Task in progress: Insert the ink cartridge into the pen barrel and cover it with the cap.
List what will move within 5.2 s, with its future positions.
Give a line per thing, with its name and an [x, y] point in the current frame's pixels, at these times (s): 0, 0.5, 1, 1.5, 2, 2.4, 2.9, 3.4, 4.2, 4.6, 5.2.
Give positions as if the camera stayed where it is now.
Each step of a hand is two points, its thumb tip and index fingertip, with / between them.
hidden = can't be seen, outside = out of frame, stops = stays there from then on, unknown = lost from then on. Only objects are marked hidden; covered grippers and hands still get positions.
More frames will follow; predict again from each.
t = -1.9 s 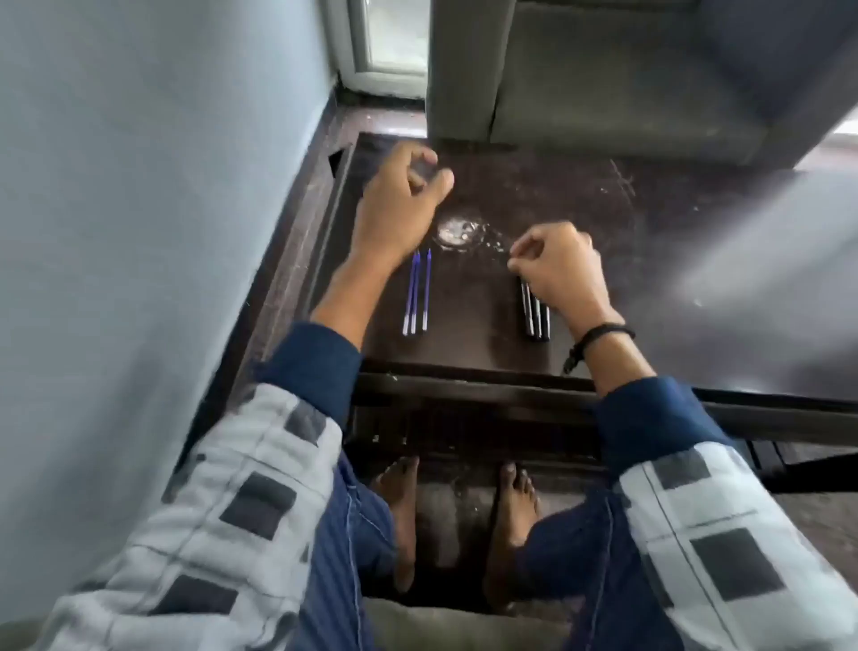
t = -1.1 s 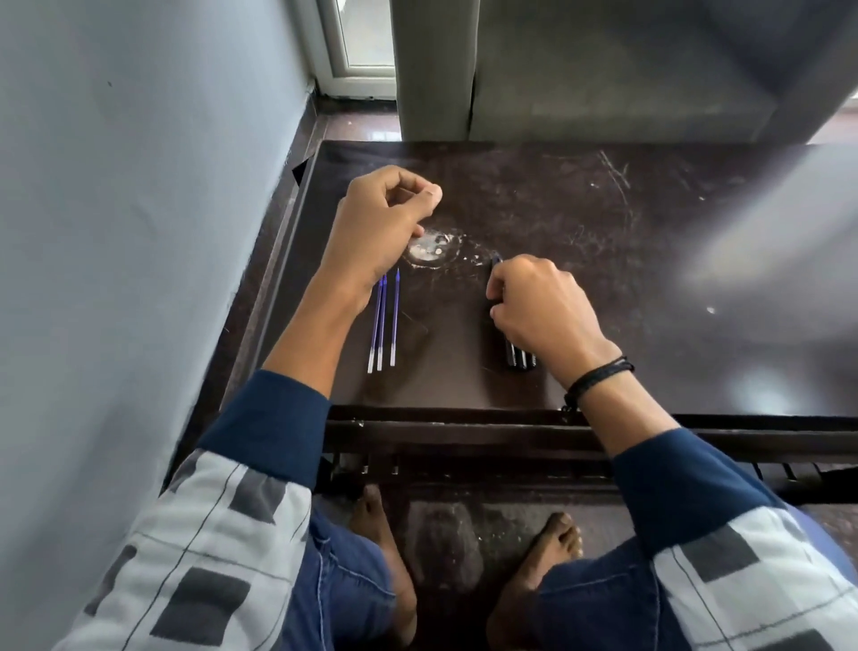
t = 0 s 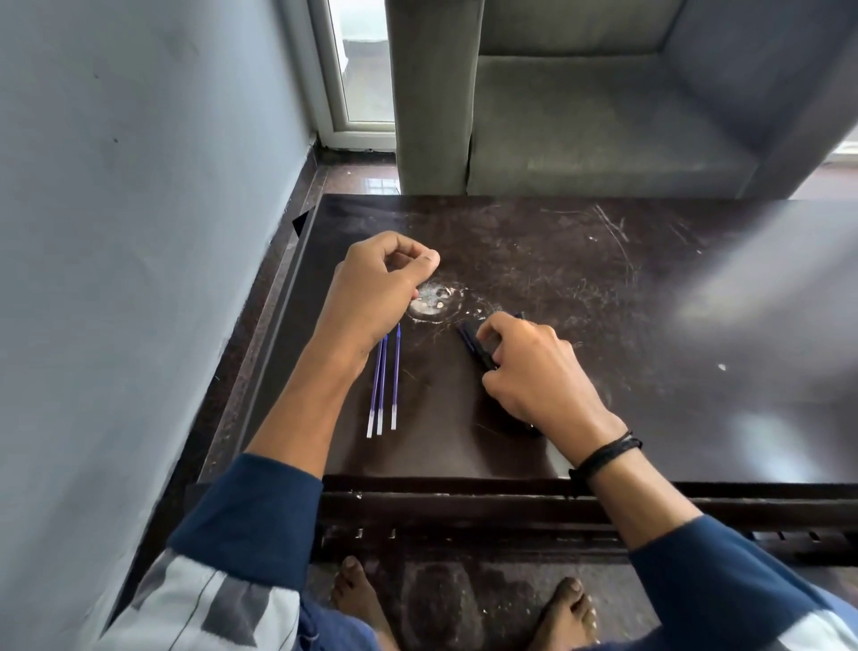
black pen barrel: [520, 404] [516, 382] hidden hidden hidden [544, 368] [514, 350] [495, 291] [439, 269] stops
black pen cap: [471, 338] [469, 311] [459, 299] [448, 298] [430, 289] [449, 324] [458, 349] [467, 375] stops
black and blue pen tip section: hidden hidden hidden hidden [462, 310] [517, 283] [541, 280] [546, 286] [491, 305] [483, 304] [476, 302]
left hand: [433, 252]/[435, 259] [463, 286]/[463, 285] [448, 296]/[456, 283] [469, 310]/[468, 300] [444, 292]/[431, 273] [468, 337]/[449, 304] [485, 360]/[457, 335] [480, 280]/[478, 286] [450, 269]/[458, 272] [448, 272]/[456, 284] [444, 270]/[452, 280]
right hand: [499, 373]/[481, 336] [478, 331]/[460, 323] [474, 311]/[468, 327] [477, 309]/[492, 326] [468, 314]/[479, 335] [504, 297]/[502, 312] [522, 289]/[512, 298] [521, 282]/[521, 280] [493, 300]/[485, 312] [488, 306]/[488, 314] [480, 311]/[482, 311]

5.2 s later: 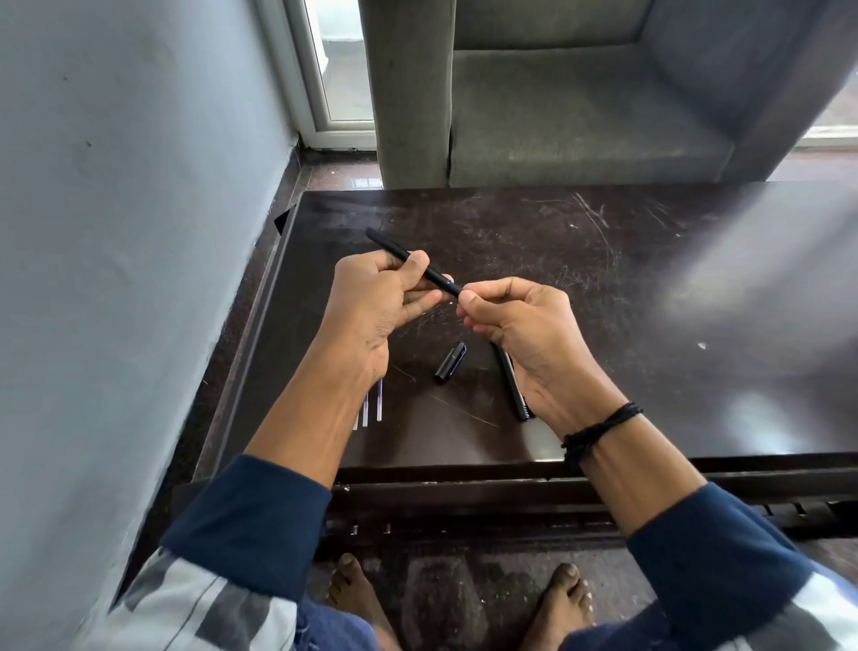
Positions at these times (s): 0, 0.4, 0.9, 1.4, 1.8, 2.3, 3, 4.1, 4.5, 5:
right hand: [460, 299]/[463, 299] [457, 302]/[465, 294] [458, 296]/[465, 297] [457, 294]/[465, 293] [459, 293]/[465, 295] [456, 290]/[464, 292] [461, 293]/[462, 299] [462, 281]/[461, 299] [461, 281]/[459, 295] [460, 292]/[460, 296]

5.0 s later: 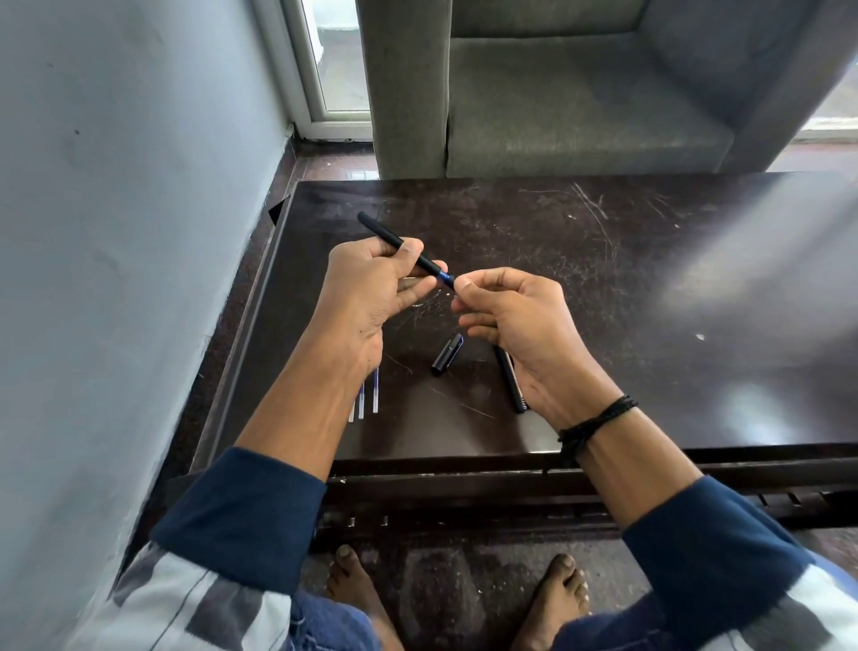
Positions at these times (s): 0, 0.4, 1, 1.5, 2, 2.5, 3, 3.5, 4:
black pen barrel: [398, 242] [397, 241] [357, 229] [350, 232] [359, 239] [385, 249] [383, 248] [382, 248] [368, 242]
black and blue pen tip section: [450, 282] [448, 281] [465, 291] [535, 324] stops
blue ink cartridge: hidden hidden [429, 268] [421, 255] [433, 261] [457, 264] [456, 257] [488, 249] [563, 308]
left hand: [416, 247]/[424, 252] [415, 247]/[424, 250] [371, 232]/[383, 228] [365, 230]/[373, 224] [376, 238]/[384, 232] [404, 247]/[413, 242] [403, 246]/[412, 242] [405, 247]/[411, 242] [392, 239]/[397, 235]
right hand: [457, 282]/[457, 286] [454, 286]/[456, 290] [474, 309]/[471, 298] [561, 318]/[538, 320] [546, 304]/[520, 292] [470, 276]/[468, 274] [486, 261]/[483, 256] [501, 250]/[498, 243] [538, 293]/[548, 292]

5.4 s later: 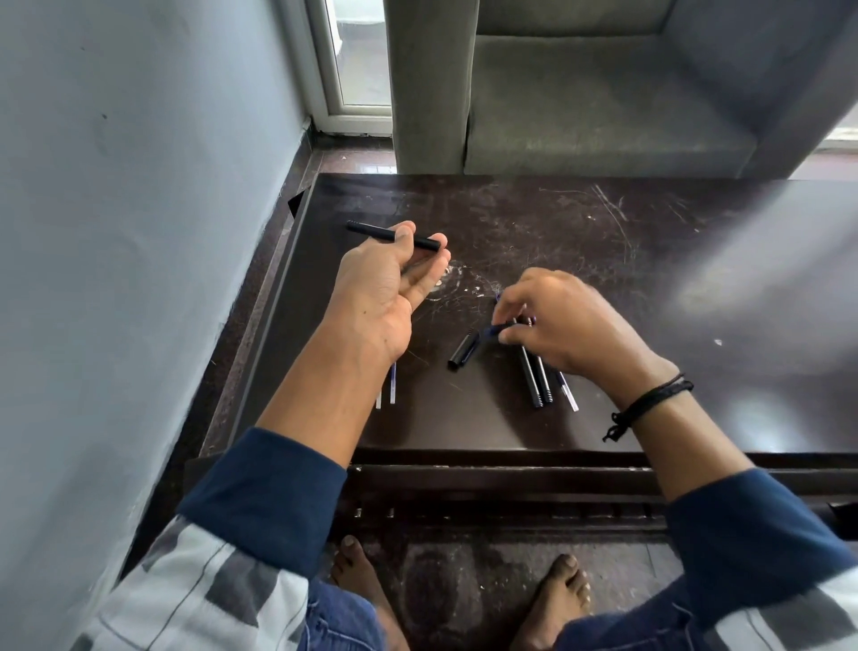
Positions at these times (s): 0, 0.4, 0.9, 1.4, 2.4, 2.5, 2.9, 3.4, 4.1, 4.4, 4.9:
black pen barrel: [393, 235] [362, 217] [356, 214] [342, 209] [353, 204] [373, 204] [399, 216] [373, 208] [389, 222] [393, 222] [395, 228]
black and blue pen tip section: [501, 329] [483, 354] [488, 363] [494, 372] stops
blue ink cartridge: [393, 381] [393, 381] [393, 381] [393, 381] [463, 260] [479, 252] [494, 275] [442, 256] [441, 266] stops
left hand: [412, 235]/[420, 230] [383, 217]/[386, 210] [377, 215]/[382, 208] [362, 208]/[369, 204] [371, 202]/[377, 198] [390, 200]/[398, 197] [416, 220]/[429, 215] [387, 215]/[398, 212] [402, 229]/[413, 227] [405, 231]/[418, 228] [412, 233]/[422, 239]
right hand: [497, 333]/[493, 324] [487, 353]/[475, 343] [438, 347]/[428, 351] [447, 332]/[435, 331] [443, 260]/[431, 249] [465, 244]/[454, 232] [463, 252]/[457, 245] [461, 269]/[460, 262] [455, 279]/[455, 274] [442, 279]/[453, 271] [452, 278]/[452, 279]

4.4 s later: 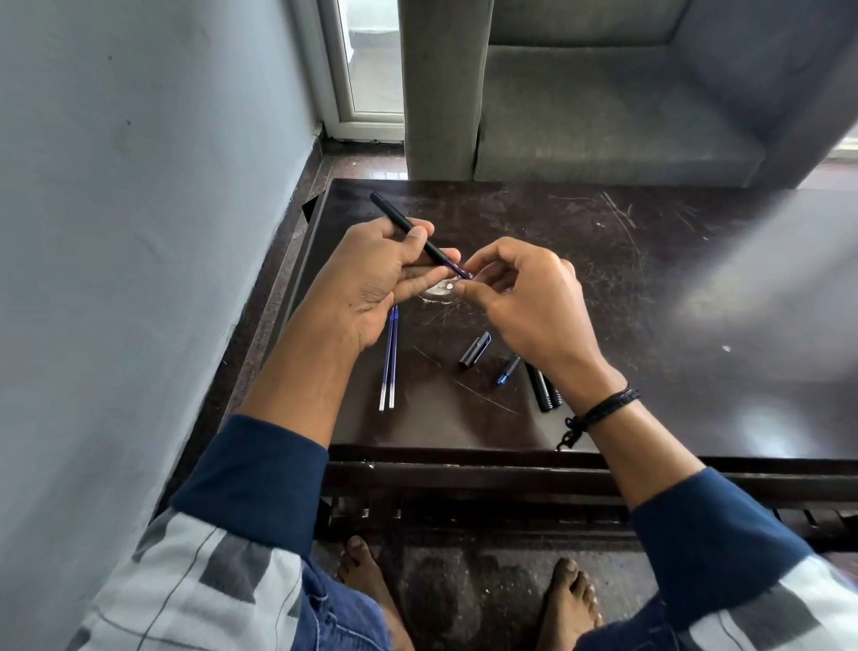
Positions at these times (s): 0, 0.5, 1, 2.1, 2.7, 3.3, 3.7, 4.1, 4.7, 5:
black pen barrel: [409, 227] [411, 232] [380, 218] [393, 224] [401, 226] [423, 236] stops
black and blue pen tip section: [508, 370] [508, 370] [508, 370] [476, 297] [471, 291] [469, 285] [468, 283] [464, 279] stops
blue ink cartridge: [459, 270] [458, 272] [440, 264] [450, 271] [448, 272] hidden hidden hidden hidden hidden
left hand: [420, 236]/[433, 233] [427, 237]/[437, 243] [400, 221]/[405, 227] [409, 225]/[418, 230] [418, 231]/[425, 236] [442, 246]/[446, 246] [444, 250]/[445, 249] [442, 242]/[441, 244] stops
right hand: [455, 282]/[466, 275] [465, 281]/[465, 282] [515, 359]/[497, 353] [478, 315]/[483, 300] [475, 308]/[478, 293] [474, 300]/[475, 285] [474, 295]/[474, 284] stops

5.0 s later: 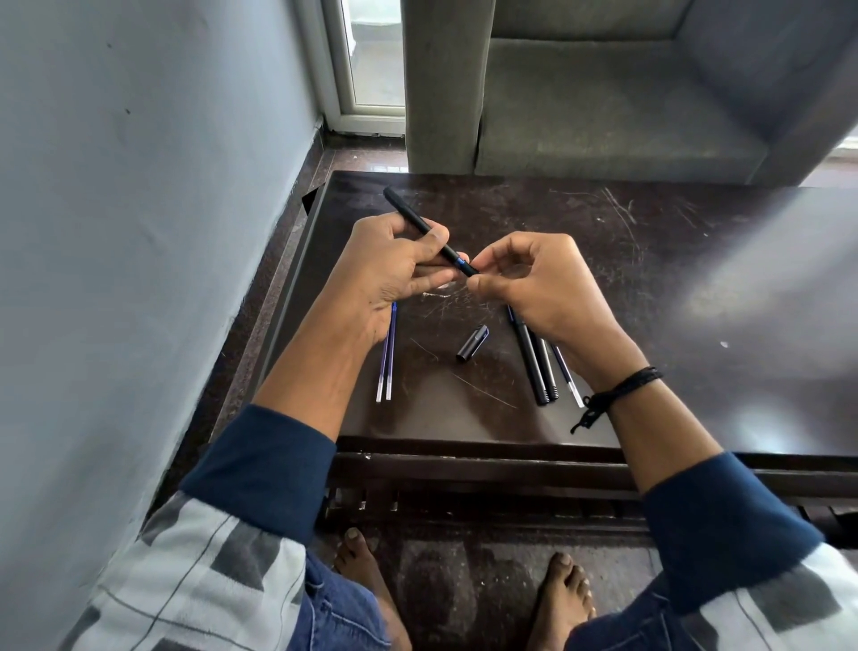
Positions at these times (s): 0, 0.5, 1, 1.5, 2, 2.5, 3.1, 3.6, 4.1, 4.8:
right hand: [469, 285]/[476, 271] [465, 290]/[475, 277] [467, 284]/[476, 277] [469, 275]/[470, 275] [457, 280]/[470, 275] [458, 277]/[476, 278] [463, 272]/[474, 280] [453, 276]/[471, 277] stops

